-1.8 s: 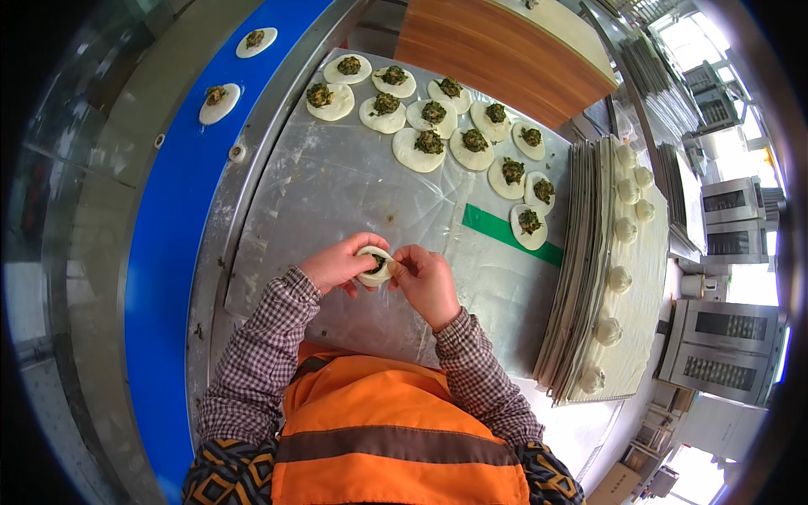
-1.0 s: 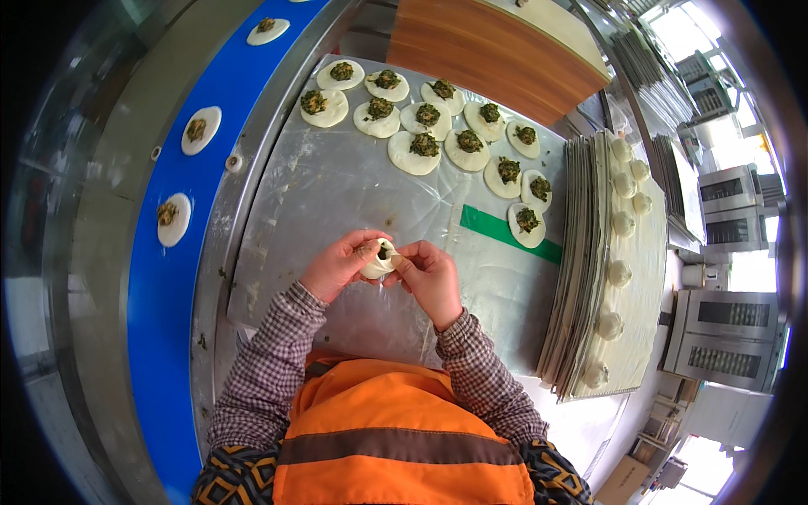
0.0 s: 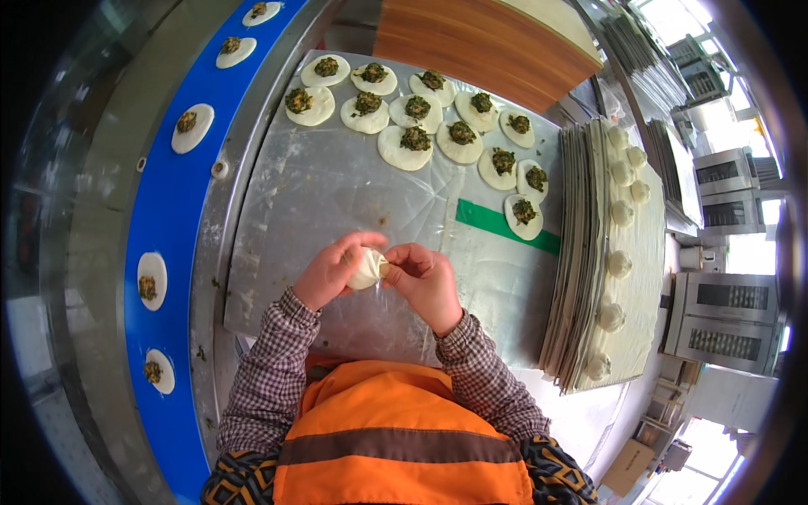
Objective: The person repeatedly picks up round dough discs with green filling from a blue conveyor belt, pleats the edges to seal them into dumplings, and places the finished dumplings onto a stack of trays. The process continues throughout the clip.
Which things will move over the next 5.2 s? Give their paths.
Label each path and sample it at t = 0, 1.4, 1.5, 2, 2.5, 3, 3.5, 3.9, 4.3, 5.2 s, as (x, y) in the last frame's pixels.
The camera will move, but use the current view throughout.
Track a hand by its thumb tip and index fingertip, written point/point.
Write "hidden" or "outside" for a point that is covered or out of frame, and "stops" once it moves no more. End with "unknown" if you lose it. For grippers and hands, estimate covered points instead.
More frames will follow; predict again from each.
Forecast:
dough dumpling with green filling: (366, 268) (363, 225) (364, 215) (376, 206) (383, 235) (397, 269) (653, 246) (635, 235) (641, 229) (641, 229)
left hand: (359, 241)/(379, 248) (344, 177)/(376, 202) (342, 164)/(377, 189) (355, 149)/(389, 179) (357, 168)/(401, 214) (375, 216)/(425, 197) (454, 208)/(473, 219) (292, 173)/(303, 183) (288, 111)/(280, 105) (311, 107)/(310, 104)
right hand: (381, 276)/(384, 263) (423, 181)/(432, 169) (434, 162)/(442, 154) (432, 163)/(433, 163) (402, 234)/(402, 220) (412, 321)/(444, 257) (649, 255)/(659, 237) (633, 236)/(646, 218) (667, 273)/(675, 258) (605, 236)/(606, 209)

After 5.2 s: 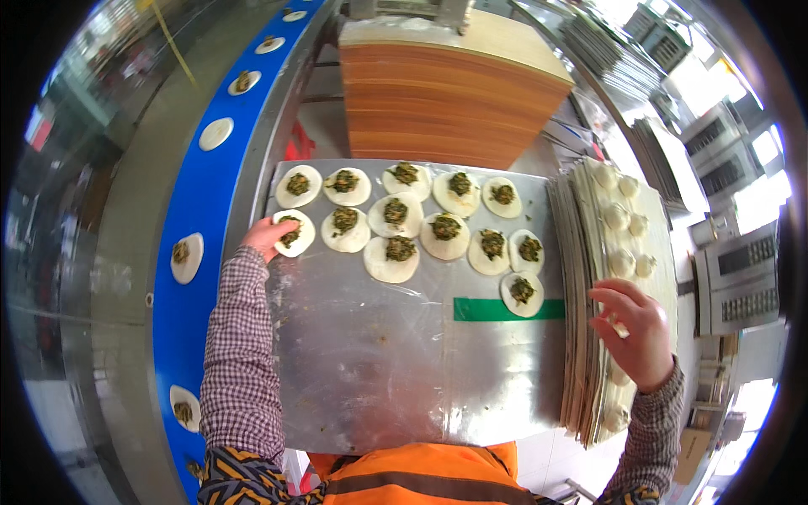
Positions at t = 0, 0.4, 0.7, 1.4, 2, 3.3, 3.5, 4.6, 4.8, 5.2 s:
dough dumpling with green filling: (292, 234) (308, 279) (333, 363) (364, 403) (377, 397) (365, 374) (362, 380) (397, 385) (430, 384) (467, 379)
left hand: (294, 223)/(294, 217) (283, 266)/(299, 256) (324, 352)/(331, 329) (377, 394)/(379, 373) (383, 392)/(384, 376) (371, 376)/(372, 355) (370, 382)/(374, 364) (403, 379)/(408, 364) (434, 382)/(443, 365) (469, 367)/(477, 359)
right hand: (599, 323)/(597, 296) (407, 323)/(401, 299) (352, 332)/(351, 325) (382, 388)/(379, 376) (389, 392)/(390, 381) (385, 369)/(380, 365) (383, 378)/(381, 371) (418, 384)/(418, 378) (448, 382)/(448, 374) (484, 375)/(485, 367)

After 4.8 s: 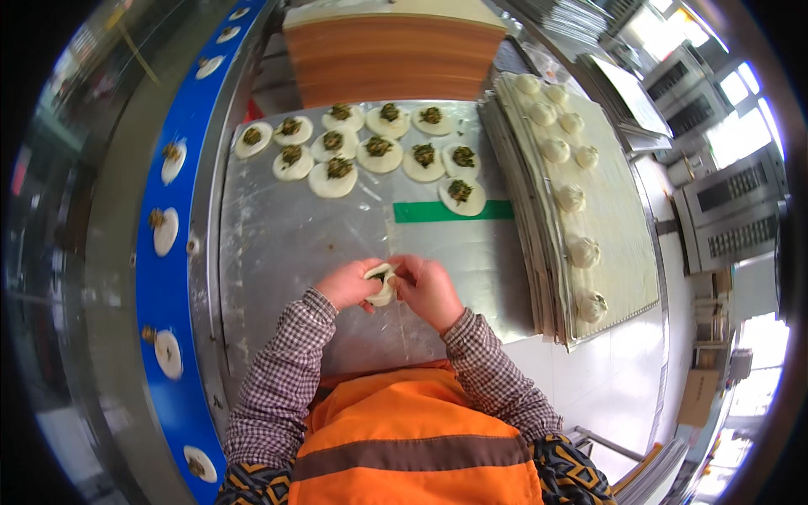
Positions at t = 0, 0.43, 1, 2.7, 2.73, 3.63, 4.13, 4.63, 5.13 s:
dough dumpling with green filling: (379, 284) (409, 276) (349, 279) (320, 330) (321, 334) (313, 327) (318, 324) (324, 336) (332, 332)
left hand: (383, 283)/(393, 270) (416, 264)/(425, 260) (321, 245)/(355, 264) (275, 312)/(322, 304) (277, 314)/(327, 310) (261, 301)/(317, 307) (269, 287)/(325, 301) (271, 293)/(325, 311) (283, 288)/(337, 309)
right hand: (395, 278)/(394, 271) (431, 267)/(429, 258) (364, 269)/(361, 259) (339, 339)/(330, 327) (337, 343)/(329, 333) (307, 320)/(296, 309) (313, 313)/(305, 306) (328, 331)/(319, 325) (346, 349)/(332, 328)

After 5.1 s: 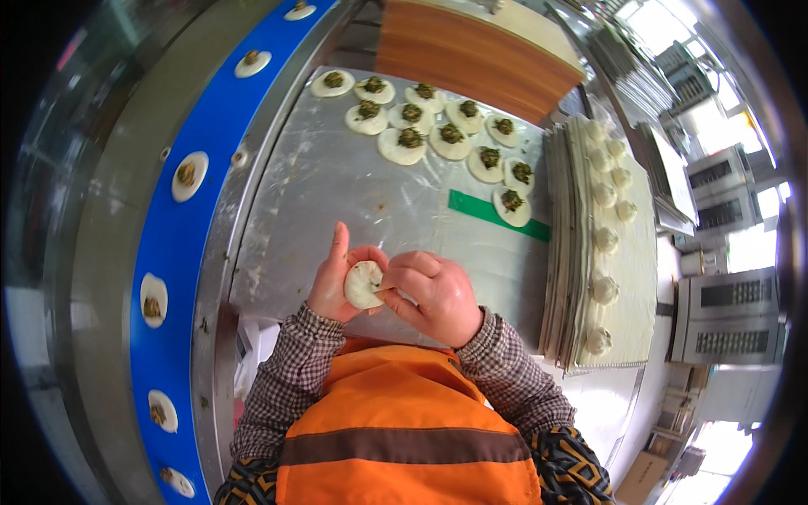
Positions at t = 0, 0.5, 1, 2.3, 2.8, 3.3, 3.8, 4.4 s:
dough dumpling with green filling: (365, 285) (591, 273) (629, 212) stops
dough disc with green filling: (299, 11) (299, 11) (299, 11) (132, 328) (138, 392) (260, 312) (265, 290) (265, 290)
dough disc with green filling: hidden outside outside (171, 197) (160, 278) (250, 233) (272, 234) (272, 234)
dough disc with green filling: hidden hidden outside outside outside outside outside (117, 354)
dough disc with green filling: hidden hidden (141, 133) (141, 133) (141, 133) (141, 133) (141, 133) (119, 265)
left hand: (332, 225)/(383, 263) (533, 201)/(557, 217) (218, 295)/(248, 300) (161, 345)/(150, 338) (166, 408)/(148, 402) (268, 319)/(272, 290) (174, 306)/(148, 284) (162, 380)/(141, 362)
right hand: (386, 303)/(384, 275) (600, 289)/(617, 257) (652, 240)/(661, 212) (190, 192)/(190, 183) (169, 289)/(163, 264) (256, 219)/(252, 204) (220, 155)/(206, 137) (164, 257)/(158, 238)

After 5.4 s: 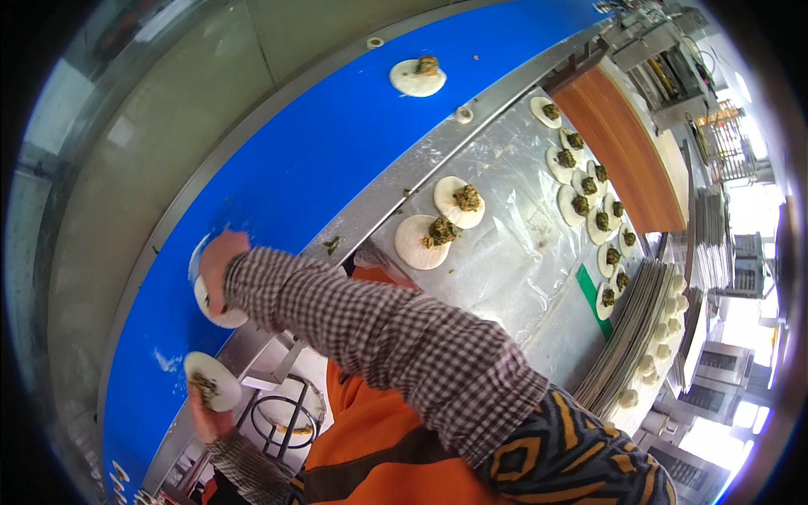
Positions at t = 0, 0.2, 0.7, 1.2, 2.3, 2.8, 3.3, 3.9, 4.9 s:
dough disc with green filling: (212, 381) (264, 378) (506, 206) (494, 179) stops
dough disc with green filling: (220, 300) (197, 330) (515, 140) (503, 146) stops
dough disc with green filling: (418, 77) (418, 77) (418, 77) (418, 77) (188, 322) (429, 293) (480, 277) (461, 263) (453, 268)
left hand: (191, 385)/(193, 364) (249, 373)/(245, 347) (517, 211)/(516, 195) (335, 185)/(323, 157) (174, 315)/(174, 298) (365, 282)/(380, 260) (410, 247)/(411, 205) (406, 245)/(404, 215) (487, 110)/(488, 101)
right hand: (219, 306)/(229, 287) (213, 342)/(200, 309) (512, 138)/(503, 128) (485, 135)/(486, 114) (449, 243)/(454, 221) (458, 259)/(460, 239) (466, 283)/(464, 252) (448, 267)/(448, 234) (551, 112)/(552, 107)

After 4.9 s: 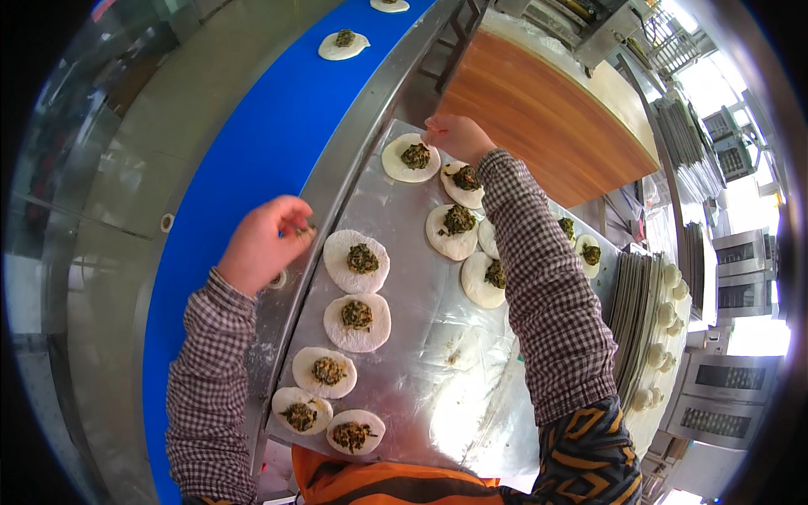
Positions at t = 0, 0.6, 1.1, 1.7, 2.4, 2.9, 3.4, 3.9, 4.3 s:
dough disc with green filling: (412, 158) (410, 158) (409, 165) (559, 394) (568, 406) (565, 416) (560, 430) (554, 447) hidden
dough disc with green filling: (343, 45) (343, 45) (257, 163) (182, 247) (379, 209) (377, 217) stops
dough disc with green filling: (389, 4) (389, 4) (389, 4) (389, 4) (389, 4) (389, 4) (217, 371) (182, 445) (185, 473)
dough disc with green filling: hidden hidden (368, 40) (368, 40) (368, 40) (368, 40) (230, 250) (176, 386) (405, 145)
left hand: (306, 233)/(305, 215) (252, 123)/(244, 124) (259, 145)/(249, 158) (169, 212)/(181, 209) (387, 203)/(389, 198) (201, 315)/(174, 291) (191, 389)/(176, 372) (185, 440)/(171, 423) (192, 468)/(175, 442)
right hand: (425, 141)/(427, 130) (410, 162)/(426, 143) (400, 175)/(406, 153) (553, 390)/(546, 369) (568, 427)/(580, 415) (368, 230)/(348, 195) (213, 272)/(219, 233) (193, 389)/(176, 360) (387, 154)/(392, 131)

